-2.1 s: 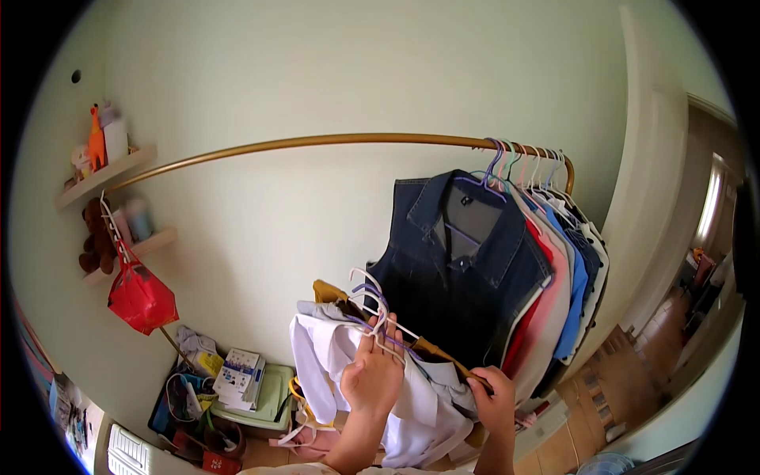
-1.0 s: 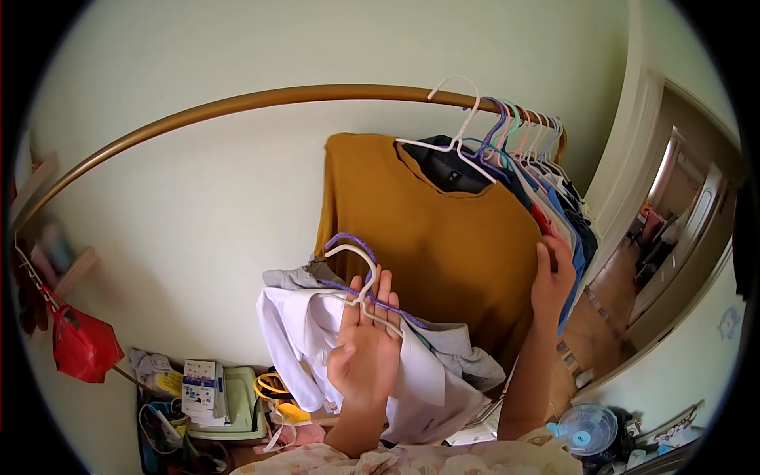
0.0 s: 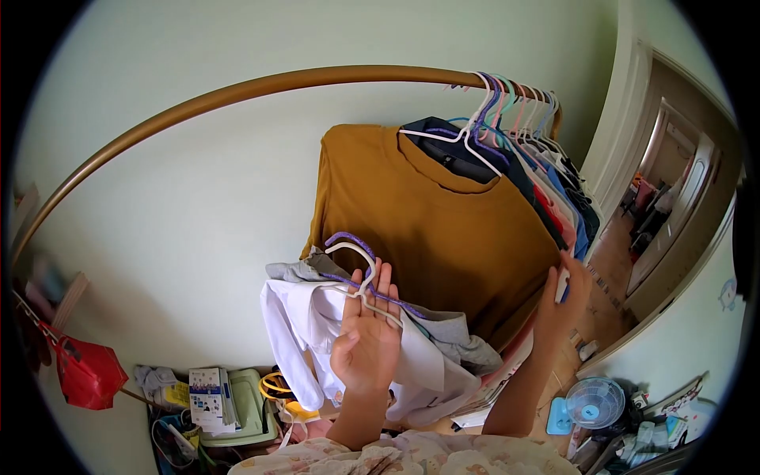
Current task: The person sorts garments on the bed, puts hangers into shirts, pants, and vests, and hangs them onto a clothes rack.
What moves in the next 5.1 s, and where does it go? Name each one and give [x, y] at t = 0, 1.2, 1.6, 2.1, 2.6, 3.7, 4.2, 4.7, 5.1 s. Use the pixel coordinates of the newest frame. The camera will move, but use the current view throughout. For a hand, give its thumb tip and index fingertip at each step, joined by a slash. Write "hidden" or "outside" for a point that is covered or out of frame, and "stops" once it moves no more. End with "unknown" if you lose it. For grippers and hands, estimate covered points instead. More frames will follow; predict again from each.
grey drawstring shorts on hanger: [449, 335] [373, 239] [415, 247] [415, 246] [533, 247] stops
white collared shirt on hanger: [386, 356] [367, 365] [368, 365] [365, 367] [371, 370] [399, 262] stops
left hand: [354, 331]/[365, 267] [307, 360]/[308, 288] [312, 368]/[309, 296] [306, 362]/[306, 294] [315, 362]/[318, 294] [317, 407]/[314, 325] [315, 403]/[315, 338] [444, 413]/[464, 374] unknown
right hand: [559, 269]/[567, 253] [516, 250]/[513, 224] [500, 199]/[492, 175] [510, 205]/[507, 173] [409, 385]/[398, 351] [491, 213]/[483, 185] [447, 299]/[453, 262] [519, 417]/[537, 397] unknown

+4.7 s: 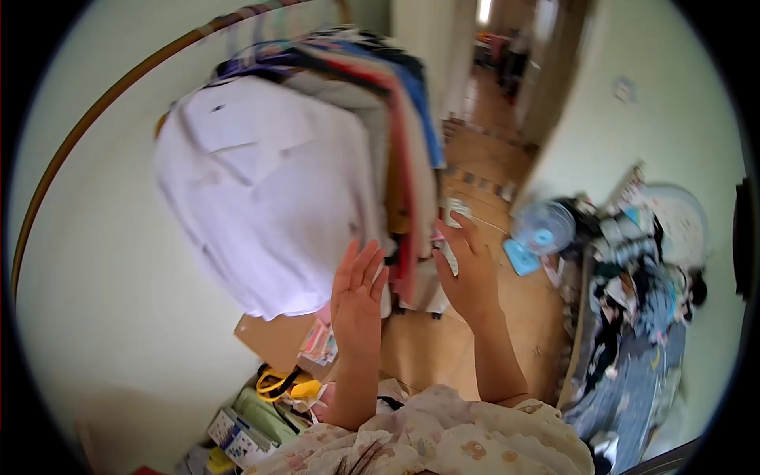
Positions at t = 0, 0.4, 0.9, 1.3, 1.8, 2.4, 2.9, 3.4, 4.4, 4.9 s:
white taekwondo top on hanger: hidden [599, 445] [599, 445] [599, 445] [599, 445] [599, 445] [599, 445] [599, 445] [607, 450] outside
left hand: [352, 284]/[352, 243] [614, 374]/[623, 339] outside/[649, 473] unknown
right hand: [440, 255]/[441, 226] [621, 384]/[637, 369] outside outside unknown

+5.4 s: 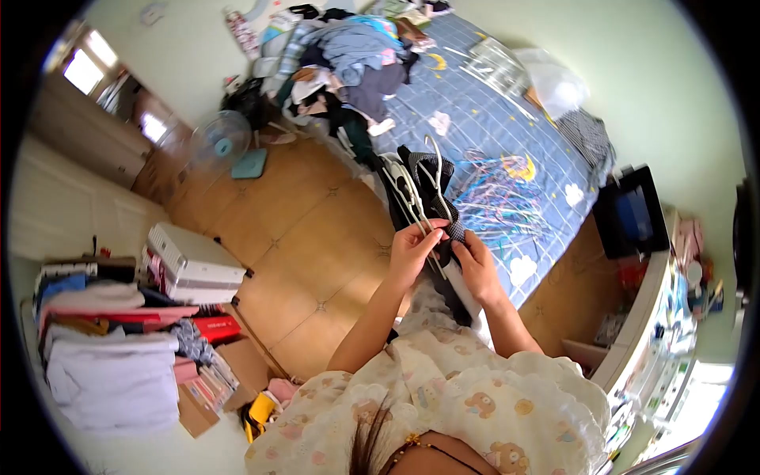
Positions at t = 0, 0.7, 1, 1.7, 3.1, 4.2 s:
black top with checked collar on hanger: [437, 196] [217, 266] [190, 339] [162, 435] [101, 400] [85, 393]
white taekwondo top on hanger: [457, 279] [320, 262] [290, 301] [216, 373] [120, 376] [114, 379]
black scoop-neck top on hanger: [410, 226] [278, 284] [256, 345] [249, 414] [164, 412] [165, 413]
left hand: [438, 231]/[445, 222] [247, 283]/[242, 269] [220, 351]/[213, 340] [163, 439]/[161, 433] [107, 424]/[107, 420] [103, 421]/[104, 420]
right hand: [455, 242]/[458, 250] [267, 272]/[269, 274] [237, 335]/[241, 331] [173, 426]/[168, 428] [94, 390]/[94, 394] unknown

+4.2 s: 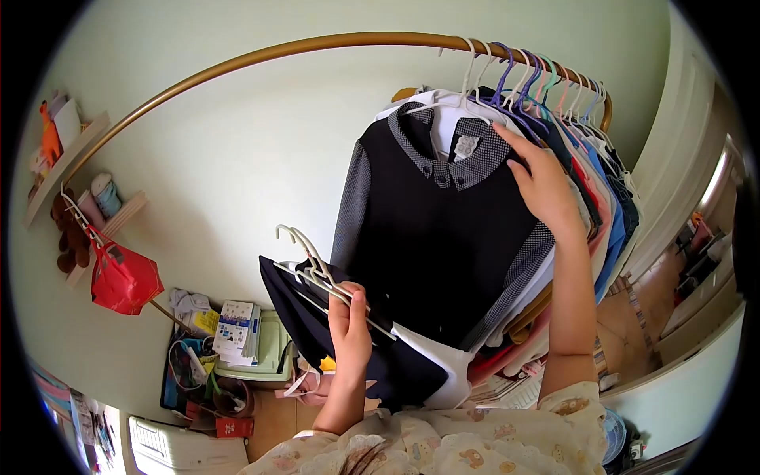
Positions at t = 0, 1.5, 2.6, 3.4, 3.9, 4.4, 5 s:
black top with checked collar on hanger: [433, 237] [547, 227] stops
white taekwondo top on hanger: [427, 362] [431, 338] [429, 245] [436, 134] stops
black scoop-neck top on hanger: [350, 344] [371, 351] [367, 346] [379, 359] [376, 361] [382, 329] [424, 250]
left hand: [358, 292]/[360, 292] [400, 302]/[414, 292] [367, 309]/[383, 301] [384, 317]/[396, 310] [367, 322]/[378, 314] [380, 325]/[376, 303] [380, 319]/[377, 304]
right hand: [511, 161]/[499, 123] [451, 335]/[453, 332] [508, 150]/[517, 161] [507, 266]/[507, 247] [438, 356]/[419, 328] [475, 291]/[453, 269] [513, 174]/[502, 153]

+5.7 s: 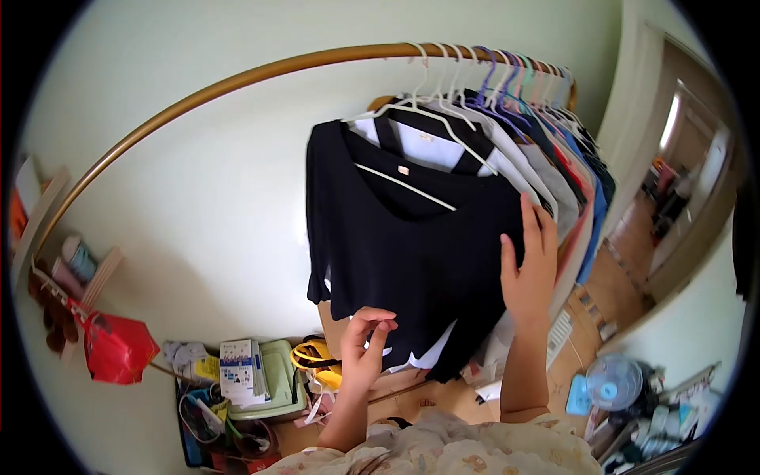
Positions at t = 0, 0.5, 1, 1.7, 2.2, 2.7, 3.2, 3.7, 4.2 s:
left hand: [386, 324]/[391, 316] [480, 413]/[494, 405] unknown
right hand: [514, 236]/[526, 196] [513, 440]/[531, 424] unknown

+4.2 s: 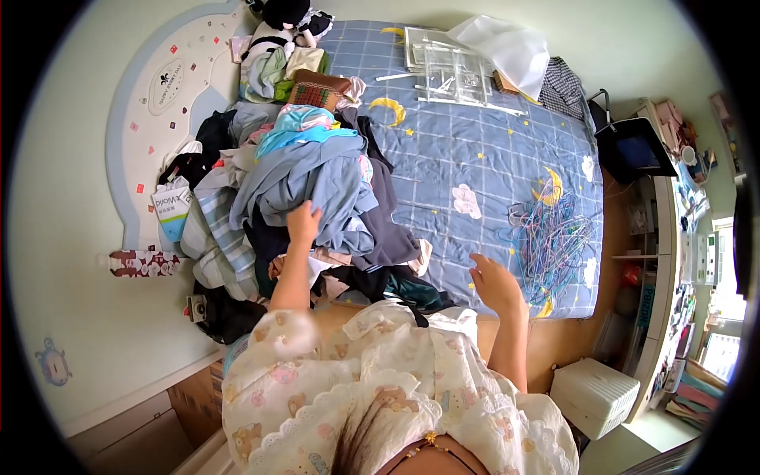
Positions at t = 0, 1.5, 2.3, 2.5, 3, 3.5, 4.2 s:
blue-grey garment: [306, 184] [609, 283] [598, 263] [594, 250] [555, 260] [545, 320] [519, 321]
left hand: [320, 207]/[310, 209] [547, 247]/[558, 215] [558, 206]/[551, 198] [598, 191]/[599, 184] [619, 254]/[636, 237] [524, 272]/[527, 243] [495, 300]/[507, 284]
right hand: [474, 271]/[474, 258] [661, 330]/[671, 312] [658, 282]/[664, 271] [639, 279]/[645, 263] [575, 267]/[579, 256] [618, 319]/[626, 295] [575, 320]/[578, 303]

